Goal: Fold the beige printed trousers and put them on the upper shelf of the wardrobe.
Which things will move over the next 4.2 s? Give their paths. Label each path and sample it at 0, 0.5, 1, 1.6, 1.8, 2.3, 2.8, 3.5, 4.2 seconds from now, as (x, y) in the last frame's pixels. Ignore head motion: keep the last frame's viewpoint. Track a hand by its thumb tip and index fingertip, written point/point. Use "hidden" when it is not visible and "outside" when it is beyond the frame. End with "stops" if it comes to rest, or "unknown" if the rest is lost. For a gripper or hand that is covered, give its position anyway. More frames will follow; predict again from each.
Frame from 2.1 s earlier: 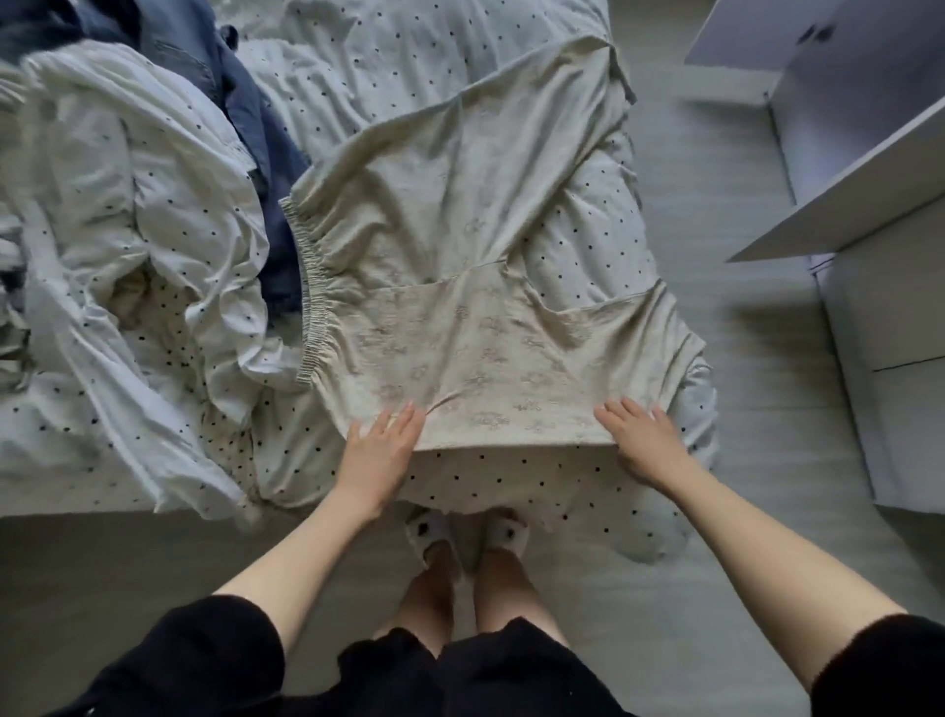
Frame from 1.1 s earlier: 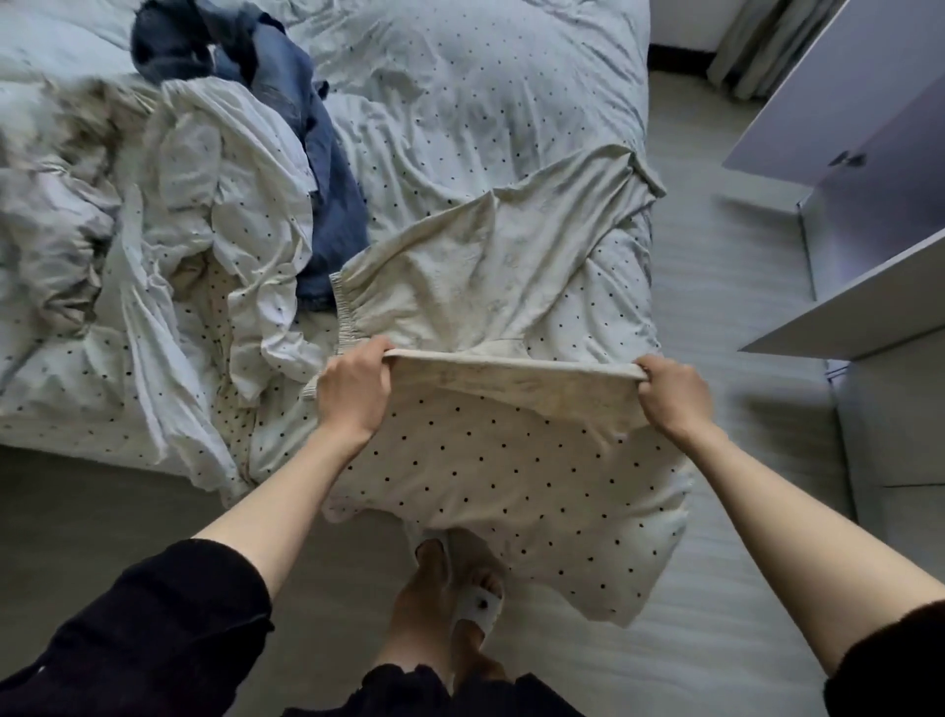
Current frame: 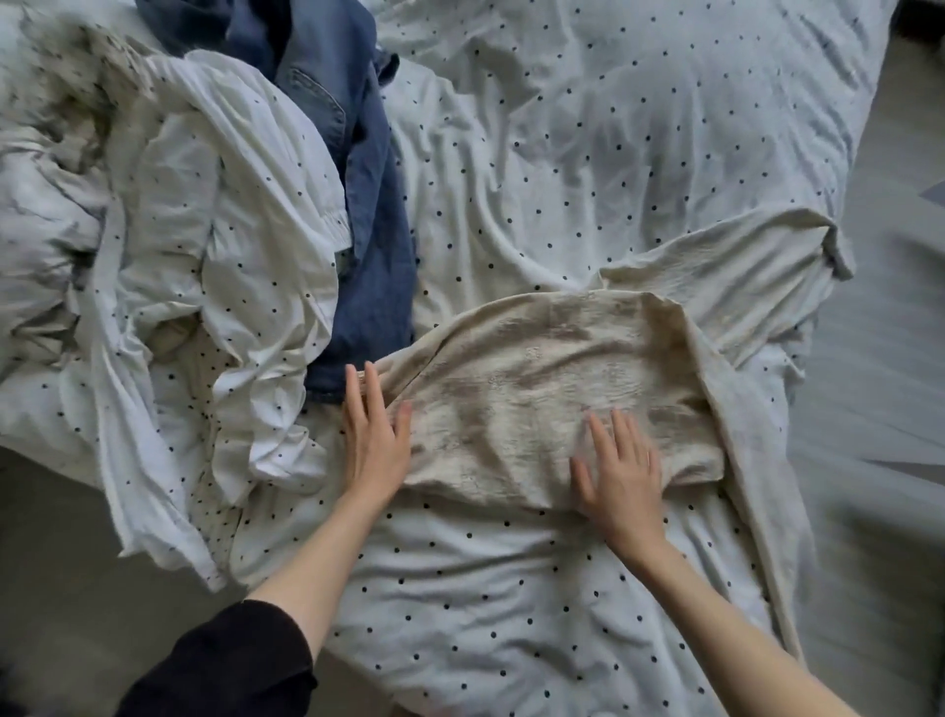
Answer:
beige printed trousers: (576, 384) (580, 389) (448, 410) (360, 401) (395, 408) (463, 396) (474, 405) (517, 390) (527, 383)
left hand: (405, 398)/(366, 360) (362, 406)/(353, 415) (126, 401)/(122, 402) (128, 408)/(123, 360) (181, 410)/(157, 343) (416, 470)/(452, 411) (572, 496)/(592, 487) (558, 339)/(558, 310) (573, 335)/(589, 301)
right hand: (575, 457)/(591, 412) (457, 441)/(464, 385) (256, 441)/(261, 365) (228, 411)/(228, 368) (346, 446)/(346, 397) (522, 521)/(522, 463) (732, 587)/(735, 517) (757, 308)/(752, 310) (742, 311)/(749, 306)

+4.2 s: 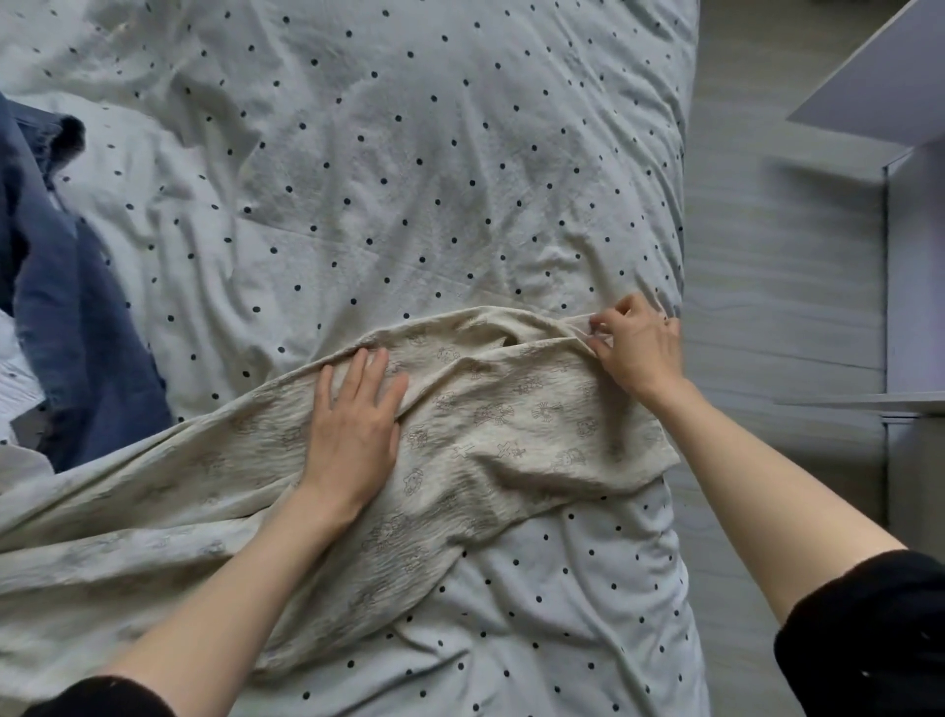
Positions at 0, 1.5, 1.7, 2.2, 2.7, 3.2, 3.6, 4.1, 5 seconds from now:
beige printed trousers: (347, 488) (358, 486) (355, 479) (318, 481) (313, 486) (286, 489) (203, 542) (47, 577) outside
left hand: (389, 417)/(401, 370) (358, 437)/(343, 435) (343, 407)/(334, 396) (332, 381)/(304, 366) (272, 372)/(262, 367) (21, 586)/outside outside outside outside
right hand: (587, 332)/(596, 322) (625, 336)/(620, 325) (666, 292)/(661, 285) (577, 286)/(591, 237) (422, 391)/(433, 351) (240, 579)/(223, 515) outside outside outside

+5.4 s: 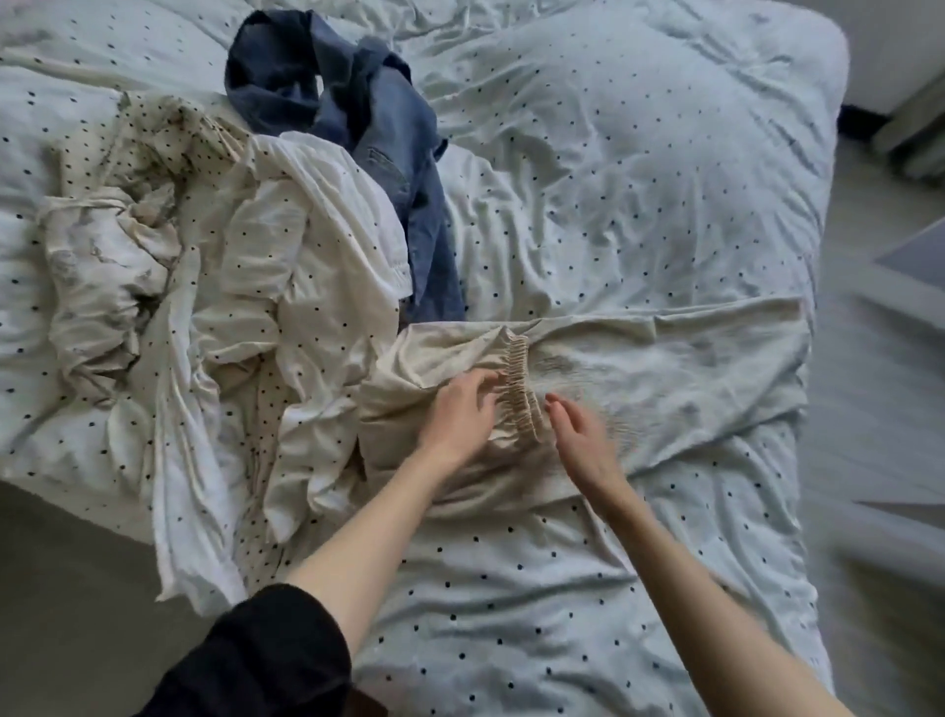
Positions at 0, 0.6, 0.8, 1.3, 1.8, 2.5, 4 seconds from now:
beige printed trousers: (576, 399) (570, 397) (564, 396) (646, 378) (630, 385) (531, 438) (635, 404)
left hand: (488, 395)/(492, 376) (396, 412)/(376, 408) (391, 403)/(376, 417) (633, 348)/(634, 326) (553, 400)/(521, 396) (416, 456)/(407, 431) (675, 400)/(658, 378)
right hand: (548, 402)/(530, 397) (455, 458)/(450, 396) (460, 416)/(460, 384) (719, 326)/(665, 331) (584, 430)/(600, 388) (452, 490)/(452, 434) (687, 421)/(646, 414)

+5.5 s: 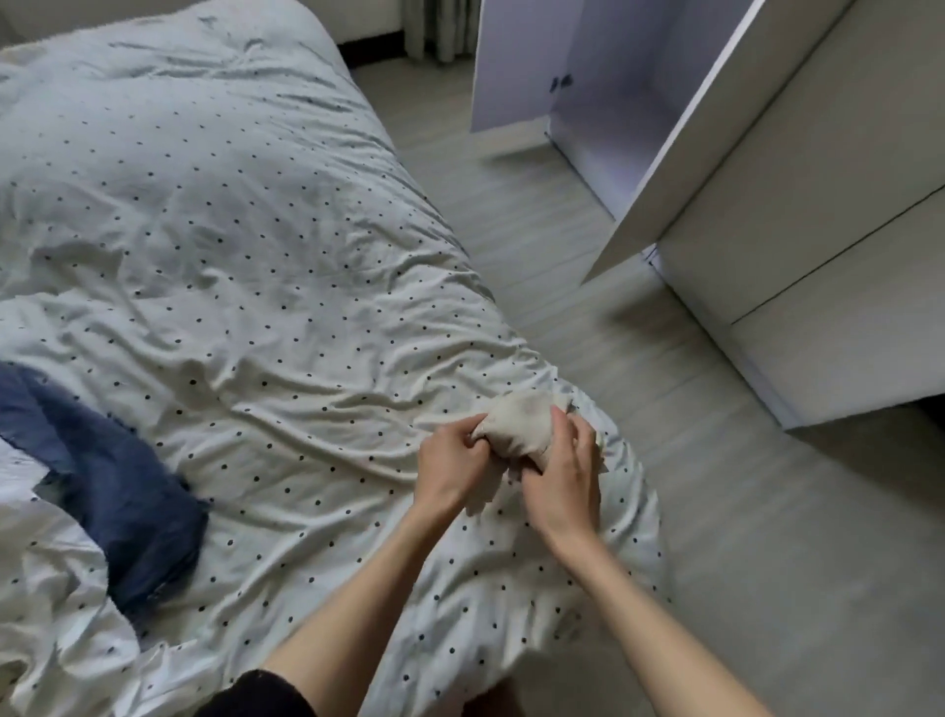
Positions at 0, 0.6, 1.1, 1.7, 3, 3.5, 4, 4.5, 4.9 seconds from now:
beige printed trousers: (520, 429) outside outside outside outside outside outside outside outside
left hand: (483, 448)/(508, 431) outside outside outside outside outside outside outside outside
right hand: (528, 462)/(551, 403) outside outside outside outside outside outside outside outside

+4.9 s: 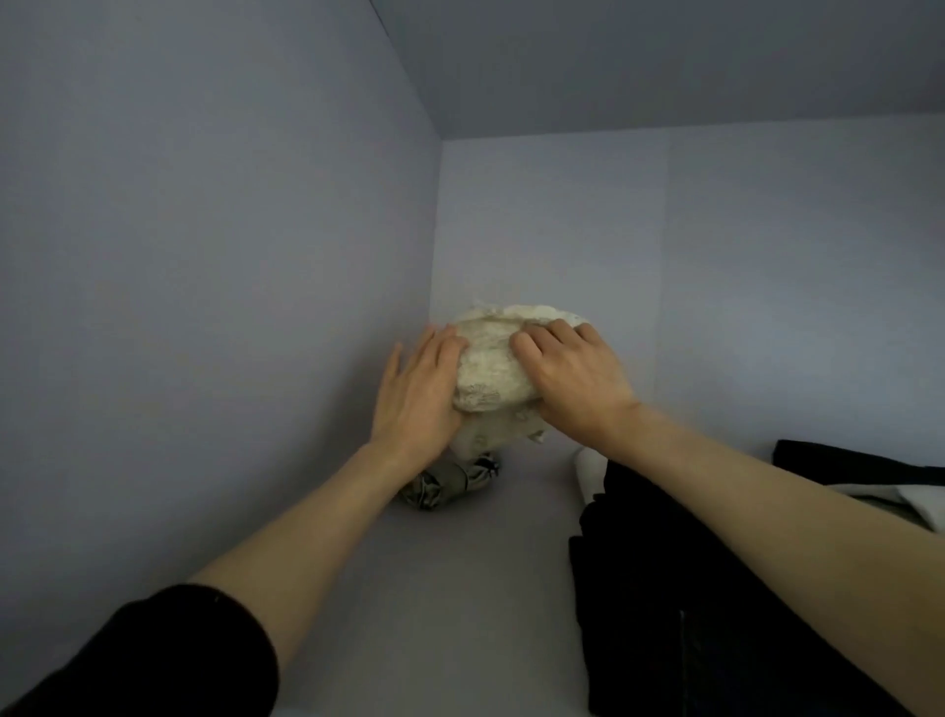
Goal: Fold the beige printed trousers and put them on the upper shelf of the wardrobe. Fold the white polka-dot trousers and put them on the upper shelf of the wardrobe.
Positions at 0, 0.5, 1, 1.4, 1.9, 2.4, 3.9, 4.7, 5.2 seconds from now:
beige printed trousers: (499, 370) (377, 524) (356, 520) (383, 491) (343, 535) hidden hidden hidden hidden
left hand: (476, 399)/(463, 330) (336, 539)/(348, 476) (402, 560)/(388, 502) (401, 549)/(384, 492) (566, 521)/(559, 437) unknown
right hand: (546, 375)/(524, 345) (413, 554)/(389, 492) (425, 516)/(377, 473) (468, 534)/(430, 510) (636, 494)/(618, 430) unknown

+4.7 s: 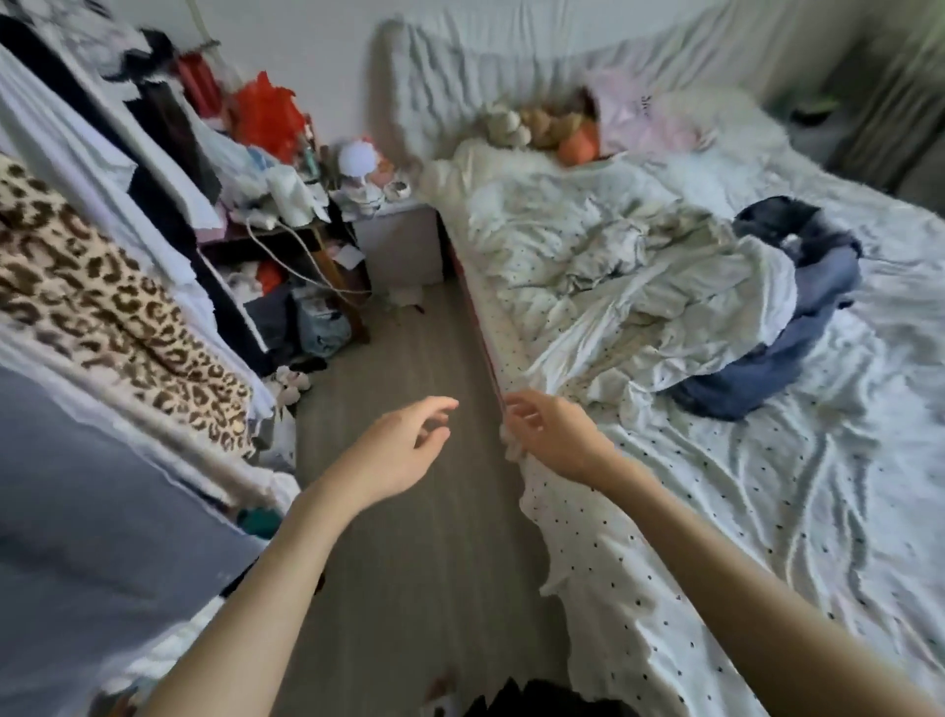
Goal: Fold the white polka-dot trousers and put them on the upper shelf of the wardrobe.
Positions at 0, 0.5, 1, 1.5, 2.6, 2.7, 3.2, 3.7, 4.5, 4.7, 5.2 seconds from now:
white polka-dot trousers: (687, 310) (687, 310) (690, 313) (690, 319) (634, 363) (631, 362) (635, 352) (633, 340) (760, 340) (875, 395) hidden
left hand: (448, 421)/(463, 395) (575, 295)/(589, 290) (633, 267)/(641, 272) (697, 263)/(745, 242) (652, 322)/(664, 334) (650, 314)/(649, 319) (703, 300)/(729, 300) (700, 320)/(708, 322) outside/(916, 235) outside unknown
right hand: (503, 412)/(498, 395) (633, 295)/(636, 292) (730, 278)/(752, 276) (725, 294)/(726, 290) (713, 360)/(726, 373) (688, 363)/(700, 373) (689, 361)/(693, 364) (704, 382)/(701, 375) outside outside unknown

